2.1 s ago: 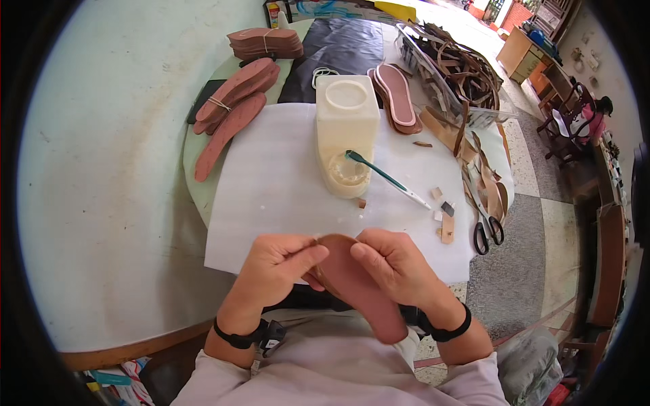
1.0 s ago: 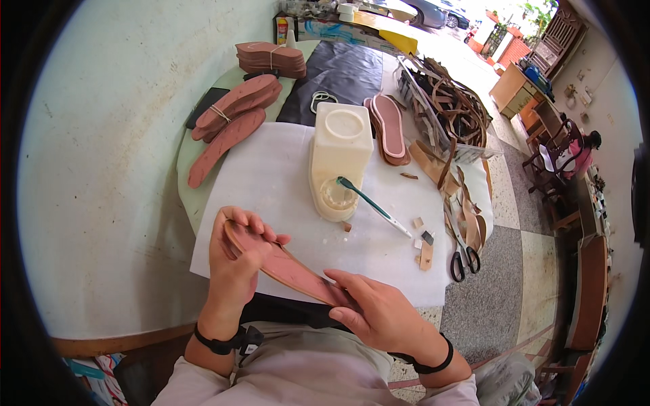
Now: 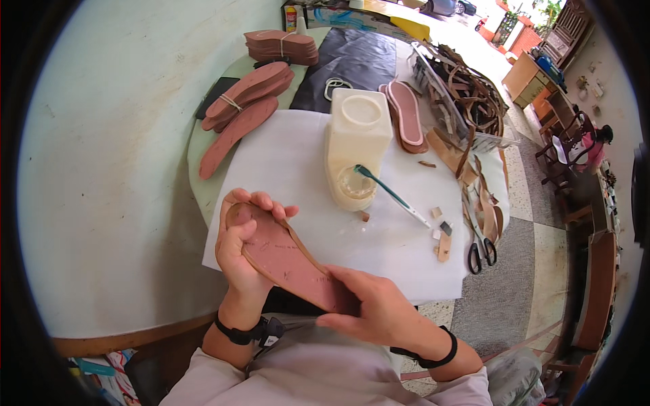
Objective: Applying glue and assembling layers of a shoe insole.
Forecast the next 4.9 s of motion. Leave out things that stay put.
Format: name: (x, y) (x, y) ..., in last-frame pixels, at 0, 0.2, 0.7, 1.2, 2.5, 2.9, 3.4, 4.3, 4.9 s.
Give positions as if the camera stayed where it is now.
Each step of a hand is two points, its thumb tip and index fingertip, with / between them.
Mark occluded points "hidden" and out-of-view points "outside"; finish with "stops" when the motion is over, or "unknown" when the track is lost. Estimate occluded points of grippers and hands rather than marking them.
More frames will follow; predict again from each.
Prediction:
pink insole with brown edge trim: (289, 264) (284, 261) (292, 264) (290, 267) (295, 232) (284, 236) (317, 250) (371, 225) (436, 96)
left hand: (249, 226)/(249, 195) (237, 223)/(233, 186) (252, 232)/(249, 195) (236, 230)/(237, 189) (310, 228)/(332, 244) (294, 220)/(317, 239) (341, 249)/(360, 262) (361, 312)/(358, 309) (230, 202)/(231, 195)
right hand: (323, 321)/(328, 265) (351, 298)/(348, 280) (328, 312)/(336, 274) (337, 315)/(341, 283) (335, 295)/(333, 279) (359, 281)/(351, 286) (356, 280)/(350, 286) (382, 242)/(376, 248) (463, 141)/(451, 148)

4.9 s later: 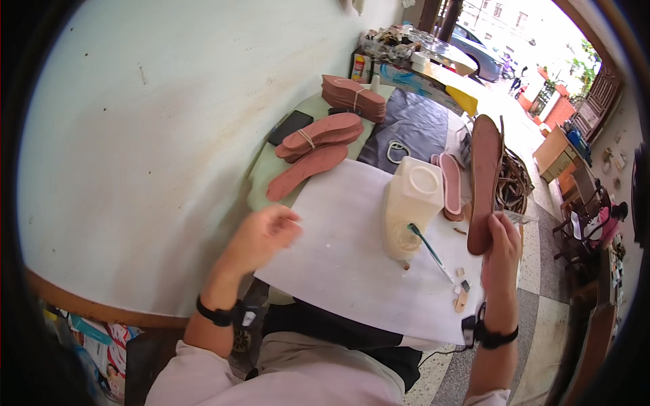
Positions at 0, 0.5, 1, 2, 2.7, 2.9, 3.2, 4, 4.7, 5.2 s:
pink insole with brown edge trim: (483, 183) (451, 183) stops
plain pink insole: (305, 168) (305, 167) (305, 167) (367, 278) (369, 282) (372, 282) (380, 280) (394, 277) (388, 280) (384, 274)
green and white toothbrush: (432, 253) (432, 253) (432, 253) (430, 246) (433, 248) (435, 249) (437, 248) (415, 298) (433, 289) (449, 285)
left hand: (299, 229)/(297, 222) (282, 197)/(271, 182) (278, 196)/(267, 179) (310, 269)/(315, 266) (323, 278)/(321, 271) (330, 280)/(330, 274) (339, 276)/(340, 272) (368, 282)/(368, 274) (359, 286)/(359, 279) (345, 281)/(344, 274)
right hand: (493, 216)/(483, 220) (462, 192)/(459, 197) (452, 204)/(464, 197) (450, 270)/(454, 264) (458, 268)/(456, 260) (459, 268)/(456, 261) (465, 270)/(462, 260) (439, 325)/(442, 311) (455, 321)/(457, 306) (468, 318)/(470, 306)

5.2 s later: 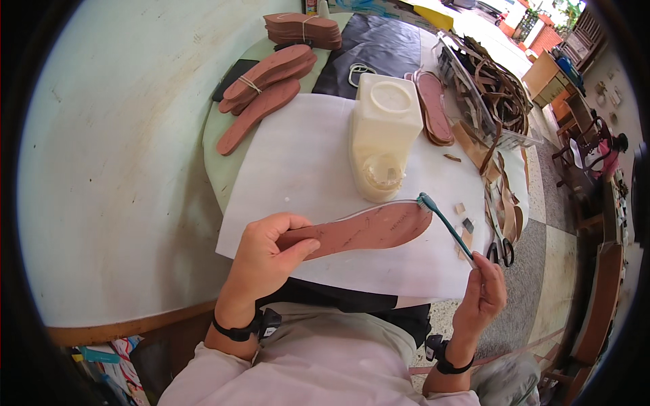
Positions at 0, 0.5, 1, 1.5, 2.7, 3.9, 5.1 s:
plain pink insole: (353, 229) (354, 222) (360, 210) (365, 200) (374, 205) (359, 222) (341, 190)
green and white toothbrush: (449, 228) (458, 228) (460, 230) (446, 240) (465, 235) (465, 218) (473, 225)
left hand: (313, 242)/(311, 233) (305, 240)/(304, 230) (309, 231)/(311, 224) (316, 228)/(317, 221) (326, 235)/(333, 227) (312, 238)/(308, 231) (304, 230)/(274, 180)
right hand: (475, 270)/(477, 255) (477, 274)/(478, 259) (466, 280)/(470, 266) (454, 287)/(459, 273) (470, 281)/(479, 267) (478, 271)/(481, 255) (481, 275)/(483, 259)

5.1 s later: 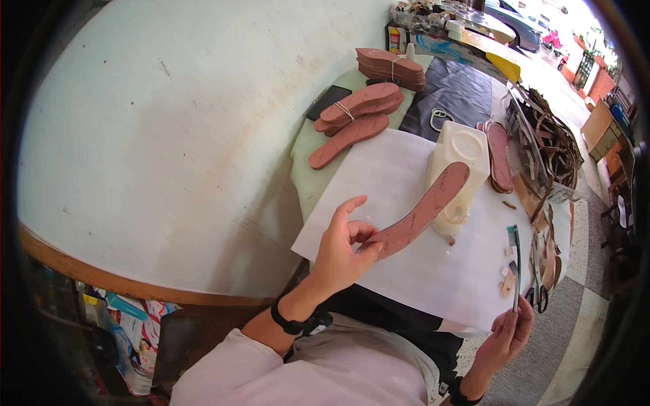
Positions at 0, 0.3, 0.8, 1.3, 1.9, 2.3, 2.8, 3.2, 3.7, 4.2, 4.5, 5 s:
plain pink insole: (417, 218) (431, 247) (424, 261) (423, 267) (396, 246) (372, 220) (380, 222) (383, 224) (399, 228) (405, 234) (413, 248) (414, 253)
green and white toothbrush: (517, 267) (518, 276) (453, 282) (481, 269) (516, 252) (479, 223) (482, 227) (483, 237) (479, 240) (513, 234) (461, 250) (456, 245)
left hand: (379, 246)/(363, 199) (382, 258)/(377, 205) (382, 265)/(384, 213) (378, 271)/(384, 220) (346, 267)/(348, 215) (336, 253)/(327, 210) (343, 253)/(335, 210) (346, 254)/(339, 211) (362, 255)/(354, 210) (367, 257)/(361, 214) (375, 265)/(373, 221) (374, 270)/(375, 226)
right hand: (516, 313)/(520, 299) (516, 330)/(524, 316) (477, 319)/(479, 304) (501, 310)/(503, 294) (526, 299)/(530, 286) (501, 250)/(500, 241) (506, 255)/(505, 249) (509, 268)/(506, 262) (507, 272)/(504, 265) (523, 281)/(521, 271) (495, 288)/(496, 275) (491, 280)/(489, 267)

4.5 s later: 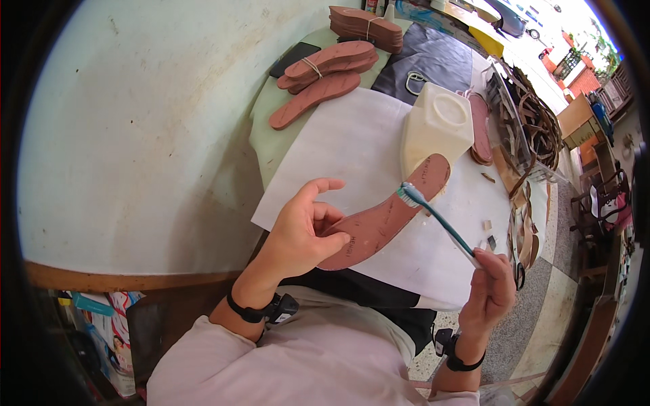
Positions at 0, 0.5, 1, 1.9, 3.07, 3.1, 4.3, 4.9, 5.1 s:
plain pink insole: (387, 218) (388, 224) (391, 231) (388, 218) (391, 237) (392, 236) (397, 253) (391, 231) (381, 214)
green and white toothbrush: (442, 222) (436, 216) (472, 203) (454, 240) (452, 244) (449, 246) (484, 230) (487, 239) (503, 243)
left hand: (345, 237)/(341, 187) (344, 244)/(344, 193) (342, 249)/(344, 202) (338, 244)/(351, 202) (345, 254)/(343, 200) (345, 253)/(344, 199) (346, 266)/(349, 215) (337, 253)/(337, 203) (331, 230)/(324, 179)
right hand: (479, 266)/(480, 252) (474, 257)/(473, 243) (499, 248)/(499, 235) (480, 277)/(481, 266) (487, 287)/(490, 273) (479, 289)/(482, 275) (506, 274)/(509, 262) (504, 285)/(507, 273) (508, 293)/(511, 280)

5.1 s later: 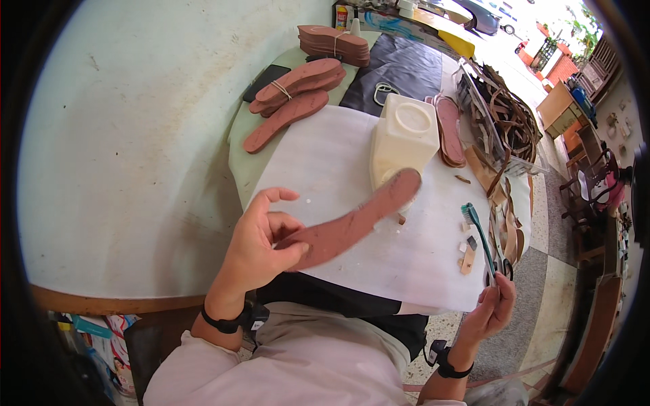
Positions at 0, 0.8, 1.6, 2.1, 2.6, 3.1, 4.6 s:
plain pink insole: (350, 226) (331, 192) (333, 195) (324, 183) (297, 191) (303, 188) (317, 199)
green and white toothbrush: (482, 242) (461, 244) (462, 227) (441, 207) (432, 198) (433, 211) (439, 214)
left hand: (304, 246)/(293, 198) (296, 217)/(303, 193) (324, 202)/(314, 154) (309, 200)/(314, 155) (296, 212)/(287, 166) (307, 208)/(288, 172) (324, 211)/(300, 173)
right hand: (494, 290)/(495, 277) (476, 289)/(476, 276) (491, 267)/(489, 255) (472, 237)/(469, 226) (462, 224)/(459, 217) (466, 243)/(463, 235) (467, 250)/(464, 241)

